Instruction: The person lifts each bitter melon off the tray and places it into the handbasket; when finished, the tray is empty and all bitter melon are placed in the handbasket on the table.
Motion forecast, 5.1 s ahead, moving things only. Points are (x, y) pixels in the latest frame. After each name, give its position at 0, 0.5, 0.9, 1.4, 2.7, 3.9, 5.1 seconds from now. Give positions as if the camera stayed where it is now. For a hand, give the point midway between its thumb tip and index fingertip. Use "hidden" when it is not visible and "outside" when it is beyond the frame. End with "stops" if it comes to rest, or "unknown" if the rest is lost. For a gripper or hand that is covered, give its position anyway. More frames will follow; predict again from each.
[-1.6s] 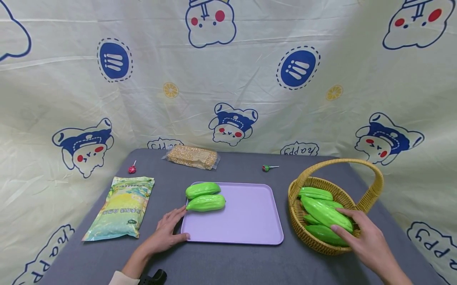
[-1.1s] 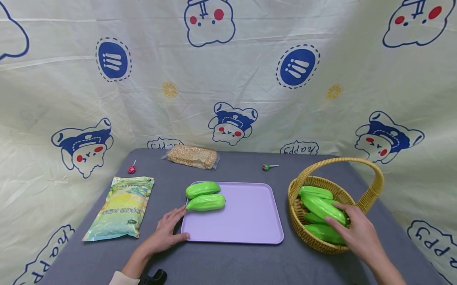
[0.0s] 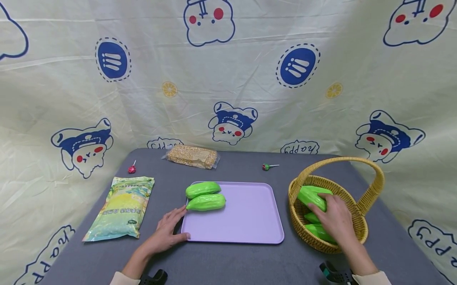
green bitter melon: (313, 200) (309, 201) (307, 204) (305, 207) stops
right hand: (320, 197) (316, 200) (314, 204) (312, 209) (312, 207) (282, 206) (237, 206)

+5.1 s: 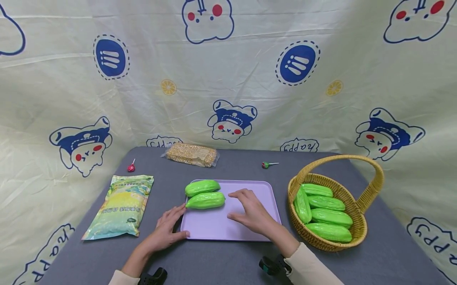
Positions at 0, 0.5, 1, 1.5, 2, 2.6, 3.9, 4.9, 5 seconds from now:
green bitter melon: (206, 201) (206, 201) (206, 201) (205, 201) (205, 201) (207, 200) (238, 202) (285, 205) (288, 205)
right hand: (236, 204) (228, 201) (224, 198) (223, 198) (223, 198) (225, 197) (257, 201) (304, 204) (307, 205)

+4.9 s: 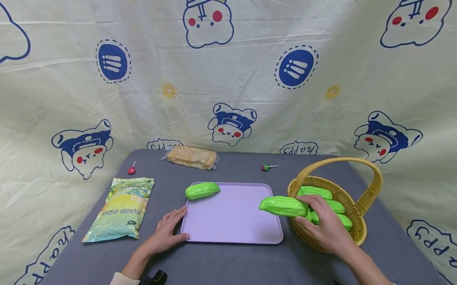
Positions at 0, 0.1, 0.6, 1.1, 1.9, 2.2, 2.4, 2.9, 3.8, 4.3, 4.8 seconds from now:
green bitter melon: (284, 207) (287, 207) (311, 204) (325, 200) (324, 190) (323, 189) stops
right hand: (303, 206) (307, 207) (328, 206) (343, 201) (340, 191) (339, 189) (339, 189) (339, 189) (337, 189) stops

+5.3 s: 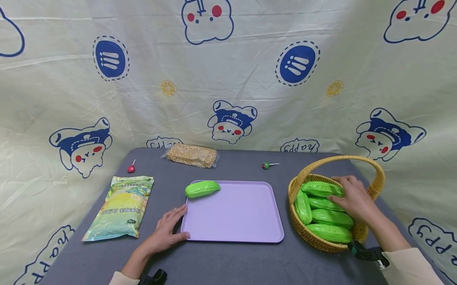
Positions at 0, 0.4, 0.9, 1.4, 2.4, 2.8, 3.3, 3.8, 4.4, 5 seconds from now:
right hand: (335, 187) (333, 190) (319, 199) (295, 208) (242, 203) (231, 201) (224, 198) (220, 193) (217, 187) (215, 185)

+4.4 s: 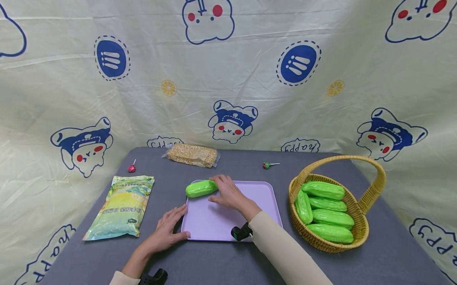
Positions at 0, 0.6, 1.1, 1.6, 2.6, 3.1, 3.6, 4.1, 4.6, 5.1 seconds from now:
green bitter melon: (203, 188) (203, 188) (202, 188) (202, 190) (205, 190) (211, 191) (220, 193) (231, 197) (251, 202) (273, 207)
right hand: (217, 187) (215, 185) (214, 186) (214, 188) (217, 189) (223, 189) (231, 192) (243, 196) (262, 201) (284, 206)

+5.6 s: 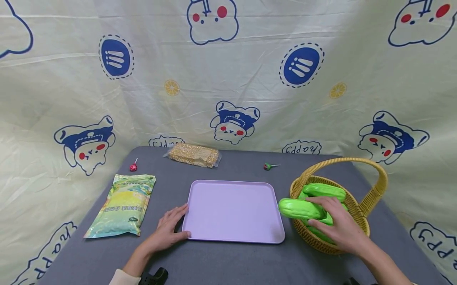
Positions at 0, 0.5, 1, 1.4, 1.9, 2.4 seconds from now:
green bitter melon: (302, 210) (324, 208) (332, 206) (332, 206) (332, 206) hidden
right hand: (313, 209) (333, 206) (342, 204) stops

